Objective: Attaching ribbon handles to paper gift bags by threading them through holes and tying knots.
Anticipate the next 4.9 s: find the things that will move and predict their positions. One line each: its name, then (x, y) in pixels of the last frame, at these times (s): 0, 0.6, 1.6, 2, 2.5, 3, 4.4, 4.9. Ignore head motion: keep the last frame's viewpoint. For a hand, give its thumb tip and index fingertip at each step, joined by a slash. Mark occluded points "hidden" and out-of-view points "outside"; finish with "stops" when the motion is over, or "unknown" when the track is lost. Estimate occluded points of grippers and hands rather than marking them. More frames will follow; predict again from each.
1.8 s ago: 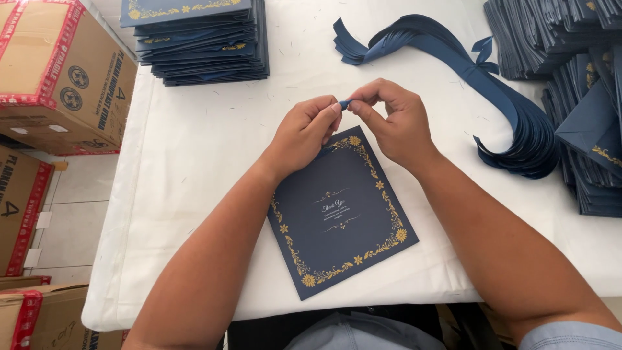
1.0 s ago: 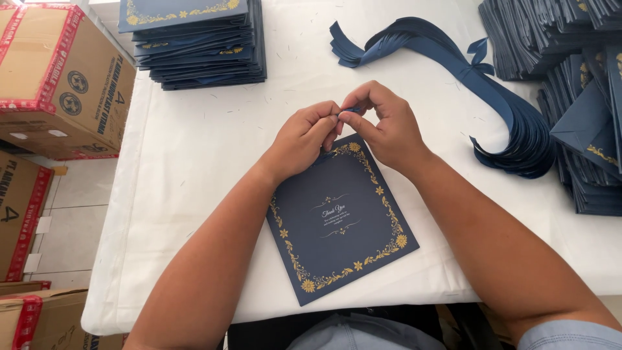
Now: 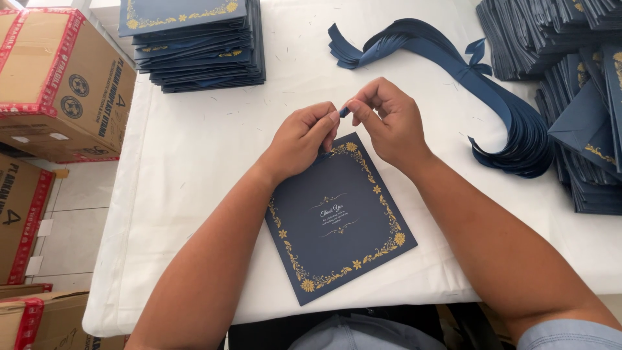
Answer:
navy gift bag with gold floral border: (335, 217) (335, 217) (335, 217) (335, 217) (335, 217) (335, 217) (333, 214) (350, 200)
blue satin ribbon handle: (343, 113) (347, 113) (342, 112) (343, 113) (342, 116) (346, 114) (310, 131) (374, 155)
left hand: (335, 112)/(337, 138) (333, 115)/(334, 140) (334, 118)/(335, 138) (338, 120)/(340, 137) (338, 117)/(342, 132) (337, 117)/(341, 133) (285, 185)/(280, 166) (291, 248)/(329, 260)
right hand: (351, 100)/(353, 106) (341, 117)/(345, 112) (349, 105)/(349, 108) (338, 119)/(340, 110) (342, 113)/(346, 113) (338, 118)/(339, 110) (325, 135)/(335, 135) (380, 216)/(370, 202)

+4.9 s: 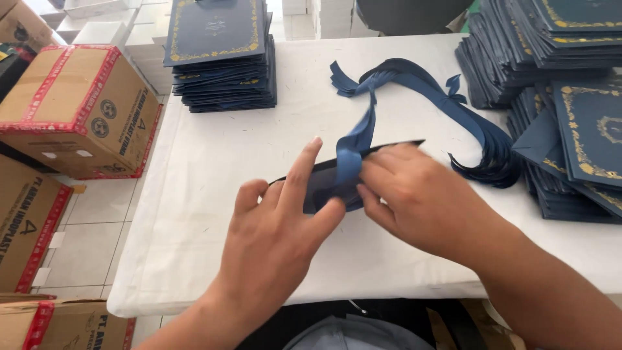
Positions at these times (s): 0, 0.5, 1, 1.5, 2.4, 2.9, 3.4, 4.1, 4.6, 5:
navy gift bag with gold floral border: (340, 180) (353, 208) (344, 210) (331, 188) (352, 162) (354, 157) (336, 187) (332, 196) stops
blue satin ribbon handle: (357, 141) (334, 175) (314, 206) (293, 167) hidden hidden hidden hidden hidden hidden
blue satin ribbon handle: hidden hidden hidden hidden hidden hidden (466, 91) (359, 177) (309, 126) (328, 104)
left hand: (294, 208)/(322, 217) (319, 248)/(340, 267) (333, 243)/(328, 247) (298, 180)/(256, 115) (302, 171)/(280, 132) (364, 201)/(361, 160) (347, 229)/(349, 186) (340, 178)/(342, 154) (247, 104)/(268, 114) (241, 115)/(247, 125)
right hand: (362, 189)/(355, 179) (369, 227)/(394, 229) (361, 226)/(392, 238) (383, 215)/(374, 162) (343, 208)/(345, 190) (445, 114)/(461, 111) (487, 74)/(482, 86) (343, 164)/(346, 172) (369, 141)/(364, 144) (418, 96)/(417, 93)

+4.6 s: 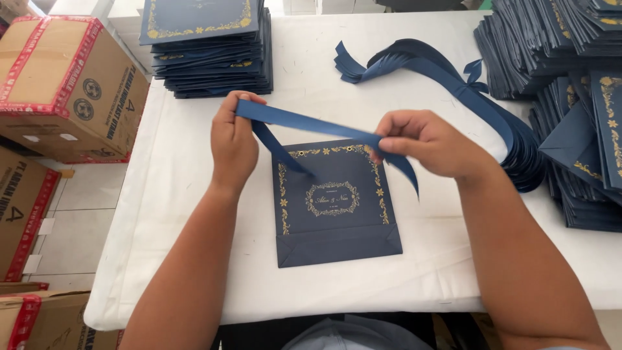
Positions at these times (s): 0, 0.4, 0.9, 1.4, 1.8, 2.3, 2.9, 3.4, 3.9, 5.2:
blue satin ribbon handle: (309, 123) (331, 96) (383, 98) (451, 241) (433, 256) stops
left hand: (236, 97)/(262, 109) (231, 108)/(237, 121) (257, 129)/(258, 136) (362, 173)/(357, 170) (338, 151)/(337, 155) (338, 150)/(334, 150) (333, 150)/(333, 145) (334, 156)/(334, 153) stops
right hand: (379, 142)/(373, 144) (435, 88)/(433, 84) (487, 61)/(500, 66) (392, 121)/(395, 110) (344, 160)/(348, 151) (338, 163)/(345, 143) (342, 151)/(339, 156) (342, 152)/(341, 155) (341, 152)/(338, 158) (343, 158)/(342, 160)

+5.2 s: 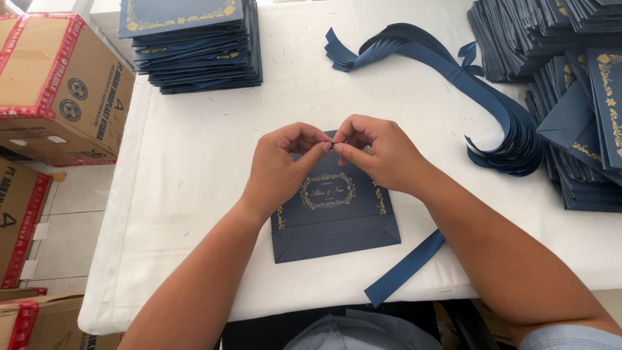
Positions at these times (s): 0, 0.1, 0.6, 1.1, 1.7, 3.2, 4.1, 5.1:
navy gift bag with gold floral border: (331, 194) (331, 194) (331, 194) (331, 194) (331, 194) (333, 209) (332, 231) (335, 235)
left hand: (331, 145)/(328, 141) (329, 144)/(327, 140) (332, 147)/(329, 142) (328, 146)/(330, 141) (319, 147)/(326, 140) (328, 166)/(322, 128) (303, 162)/(316, 168) (321, 176)/(320, 166)
right hand: (337, 147)/(336, 149) (337, 148)/(336, 148) (337, 145)/(337, 145) (337, 147)/(336, 146) (332, 147)/(329, 145) (350, 143)/(352, 142) (329, 166)/(336, 167) (328, 167)/(333, 168)

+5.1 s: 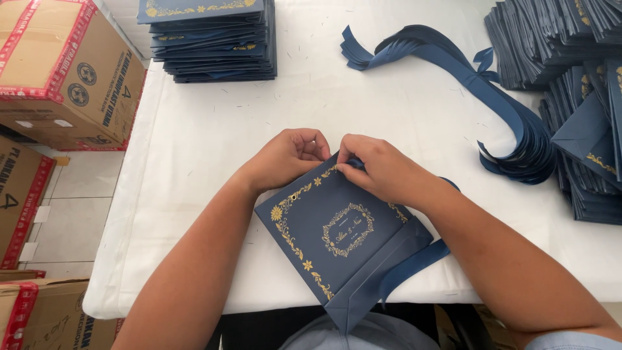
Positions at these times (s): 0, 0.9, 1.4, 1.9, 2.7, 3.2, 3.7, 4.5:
navy gift bag with gold floral border: (344, 233) (347, 224) (343, 224) (345, 226) (336, 213) (334, 214) (354, 212) (360, 215)
blue satin ribbon handle: (437, 249) (438, 247) (433, 229) (429, 222) (318, 128) (241, 112) (244, 133) (315, 118)
left hand: (333, 174)/(332, 163) (298, 142)/(302, 130) (284, 133)/(289, 109) (340, 165)/(341, 155) (297, 128)/(305, 146) (205, 80)/(230, 83) (195, 75)/(228, 84) (343, 131)/(346, 112)
right hand: (341, 165)/(346, 166) (334, 182)/(345, 147) (339, 178)/(343, 143) (353, 151)/(359, 150) (350, 142)/(350, 137) (335, 194)/(330, 149) (389, 177)/(390, 149) (338, 161)/(340, 163)

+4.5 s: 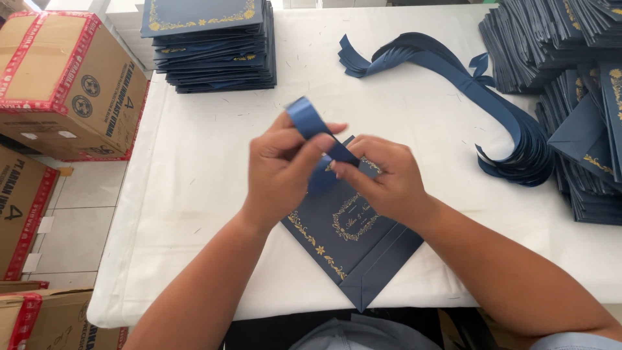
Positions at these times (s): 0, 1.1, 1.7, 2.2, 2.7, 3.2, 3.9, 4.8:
blue satin ribbon handle: (311, 124) (348, 154) (338, 145) (352, 148) (344, 144) (348, 138) (347, 153) (372, 151)
left hand: (338, 137)/(341, 119) (329, 140)/(360, 111) (345, 154)/(327, 94) (344, 142)/(338, 133) (346, 138)/(343, 131) (342, 136)/(349, 129) (349, 146)/(347, 138) (346, 139)/(344, 134)
right hand: (335, 166)/(338, 168) (334, 159)/(343, 141) (344, 154)/(354, 151) (346, 153)/(354, 144) (348, 142)/(345, 146) (354, 139)/(351, 142) (350, 148)/(348, 148) (349, 135)/(350, 136)

